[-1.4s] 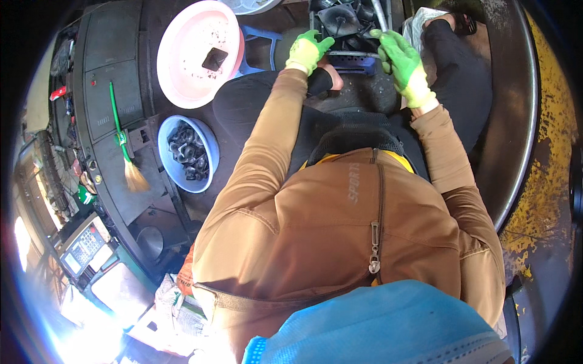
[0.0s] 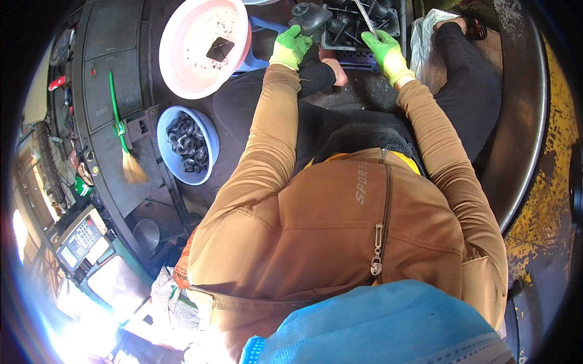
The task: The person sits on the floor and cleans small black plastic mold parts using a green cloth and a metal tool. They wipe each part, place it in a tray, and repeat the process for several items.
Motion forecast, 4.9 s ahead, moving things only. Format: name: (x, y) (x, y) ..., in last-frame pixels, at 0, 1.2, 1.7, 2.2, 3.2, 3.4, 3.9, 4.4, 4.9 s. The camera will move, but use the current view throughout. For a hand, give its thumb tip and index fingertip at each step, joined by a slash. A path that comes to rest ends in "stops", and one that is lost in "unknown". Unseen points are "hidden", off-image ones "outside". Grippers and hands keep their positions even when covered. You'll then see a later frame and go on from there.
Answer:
L-shaped metal hex key: (368, 20) outside outside outside (385, 8) (430, 4) outside outside outside
black square-based molded part: (310, 16) (283, 6) hidden hidden (218, 108) (222, 90) (345, 31) (305, 10) (177, 57)
left hand: (294, 27)/(300, 29) (286, 13)/(286, 8) (175, 93)/(171, 79) (209, 153)/(210, 150) (207, 125)/(205, 115) (222, 109)/(216, 96) (317, 57)/(320, 42) (281, 22)/(297, 15) (171, 69)/(180, 60)
right hand: (360, 36)/(365, 36) (396, 2)/outside (395, 1)/outside (431, 15)/outside (397, 41)/(382, 37) (432, 39)/(417, 35) (395, 25)/(383, 20) outside outside

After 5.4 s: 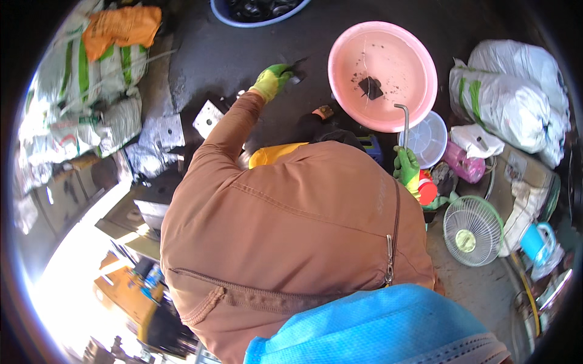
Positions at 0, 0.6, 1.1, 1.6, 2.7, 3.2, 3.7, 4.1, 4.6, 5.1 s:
L-shaped metal hex key: (405, 136) (325, 69) (185, 48) (176, 56) (223, 66) (216, 72) (190, 106) (227, 181) (295, 216) (290, 221)
black square-based molded part: (291, 73) (223, 146) (195, 138) (212, 125) (256, 84) (293, 96) (342, 84) (341, 86) (363, 144) (368, 161)
black square-based molded part: hidden (236, 100) (236, 100) (236, 100) (245, 98) (276, 112) (340, 116) (365, 118) (387, 178) (391, 185)
left hand: (290, 77)/(289, 70) (221, 148)/(214, 139) (189, 148)/(190, 142) (203, 142)/(206, 135) (250, 96)/(257, 94) (286, 108)/(290, 102) (345, 105)/(348, 97) (360, 106)/(357, 100) (380, 164)/(377, 153) (380, 168)/(373, 164)
right hand: (401, 150)/(395, 150) (333, 86)/(330, 84) (194, 50)/(200, 51) (179, 53)/(186, 51) (221, 64)/(228, 65) (214, 70)/(222, 65) (191, 102)/(195, 97) (221, 176)/(219, 172) (290, 212)/(289, 204) (288, 218)/(288, 210)

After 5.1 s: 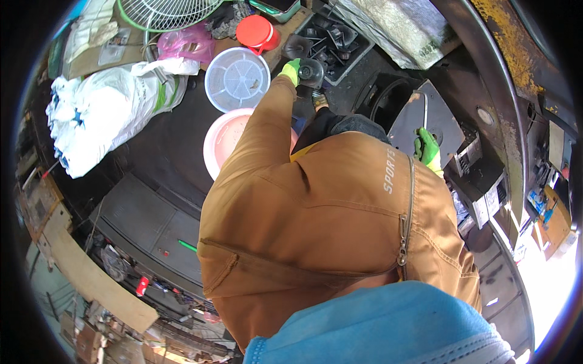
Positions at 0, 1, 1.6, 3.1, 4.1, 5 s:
L-shaped metal hex key: (424, 123) (382, 53) (411, 53) (368, 49) (355, 68) (350, 69)
black square-based molded part: (310, 73) (307, 129) (345, 161) (354, 65) (330, 70) (327, 70)
left hand: (300, 60)/(305, 64) (311, 119)/(314, 120) (362, 148)/(363, 147) (368, 67)/(342, 55) (340, 70)/(324, 67) (337, 70)/(320, 67)
right hand: (422, 129)/(416, 133) (395, 59)/(393, 58) (429, 68)/(427, 65) (368, 62)/(366, 59) (365, 70)/(366, 67) (363, 70)/(362, 67)

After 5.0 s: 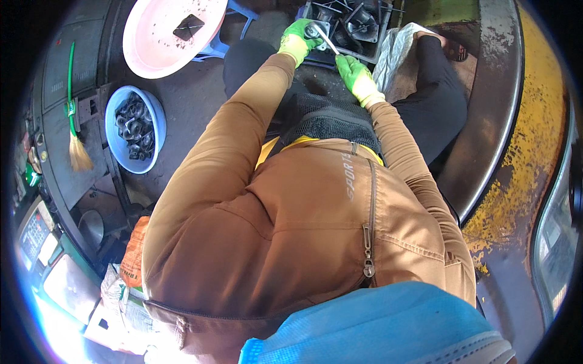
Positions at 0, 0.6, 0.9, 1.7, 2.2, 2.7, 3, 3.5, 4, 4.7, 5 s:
L-shaped metal hex key: (332, 46) (337, 46) (333, 51) (336, 47) (335, 45) (333, 46) (332, 53) (339, 49) (341, 42) (399, 50) (396, 48)
black square-based molded part: (315, 33) (315, 33) (315, 33) (316, 33) (316, 33) (316, 33) (317, 33) (318, 34) (316, 34) outside outside
left hand: (320, 43)/(314, 25) (320, 43)/(315, 27) (320, 43)/(315, 26) (321, 42)/(315, 26) (321, 43)/(315, 26) (320, 43)/(314, 25) (322, 44)/(317, 26) (323, 44)/(317, 27) (322, 43)/(315, 25) outside outside
right hand: (340, 58)/(341, 61) (338, 61)/(341, 62) (338, 61)/(341, 65) (342, 61)/(345, 65) (337, 61)/(341, 65) (339, 59)/(341, 62) (338, 61)/(341, 65) (342, 62)/(345, 63) (349, 55)/(347, 59) (399, 62)/(389, 73) (398, 59)/(386, 71)

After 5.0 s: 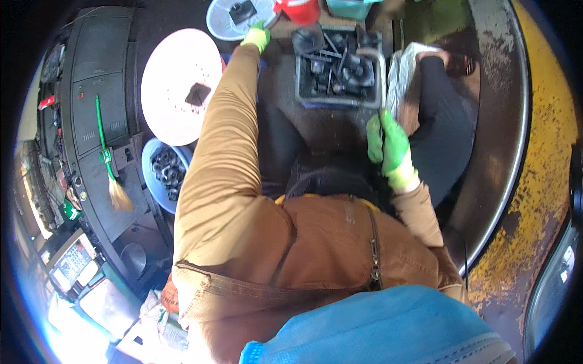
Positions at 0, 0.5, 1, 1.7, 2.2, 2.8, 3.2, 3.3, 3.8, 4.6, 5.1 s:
L-shaped metal hex key: (383, 98) (386, 100) (338, 96) (336, 91) (331, 92) (329, 92) (333, 103) (333, 93) (332, 94) (334, 101) (380, 86)
black square-based molded part: (307, 39) (310, 34) (310, 79) (313, 79) (310, 80) (309, 81) (314, 82) (312, 81) (313, 81) (316, 86) (279, 55)
left hand: (268, 28)/(263, 21) (319, 50)/(313, 43) (293, 73)/(300, 72) (317, 89)/(309, 76) (317, 90)/(309, 76) (316, 91)/(309, 76) (318, 91)/(310, 76) (319, 91)/(311, 75) (319, 92)/(311, 76) (321, 96)/(311, 79) (289, 55)/(275, 48)
right hand: (387, 111)/(376, 128) (389, 108)/(376, 123) (344, 110)/(343, 114) (337, 112)/(343, 108) (335, 110)/(342, 108) (336, 110)/(342, 109) (335, 112)/(342, 109) (335, 113)/(343, 110) (337, 111)/(344, 113) (340, 113)/(348, 116) (377, 116)/(377, 112)

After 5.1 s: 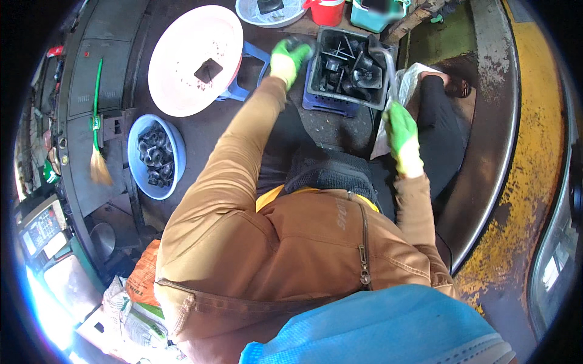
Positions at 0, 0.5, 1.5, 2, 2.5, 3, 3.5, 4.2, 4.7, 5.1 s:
L-shaped metal hex key: (391, 86) (413, 100) (395, 98) (341, 96) (345, 93) (340, 97) stops
black square-based molded part: (299, 47) (284, 14) hidden hidden hidden hidden hidden hidden hidden hidden
black square-based molded part: hidden hidden (350, 53) (321, 77) (324, 80) stops
left hand: (309, 49)/(296, 41) (304, 25)/(294, 20) (348, 56)/(345, 51) (311, 90)/(305, 90) (327, 89)/(323, 74) stops
right hand: (385, 111)/(384, 110) (414, 106)/(401, 117) (395, 103)/(384, 116) (346, 109)/(351, 113) (346, 107)/(350, 109) (344, 108)/(350, 112) (345, 109)/(351, 114) (345, 108)/(351, 112) (345, 110)/(351, 112) (346, 111)/(351, 116)

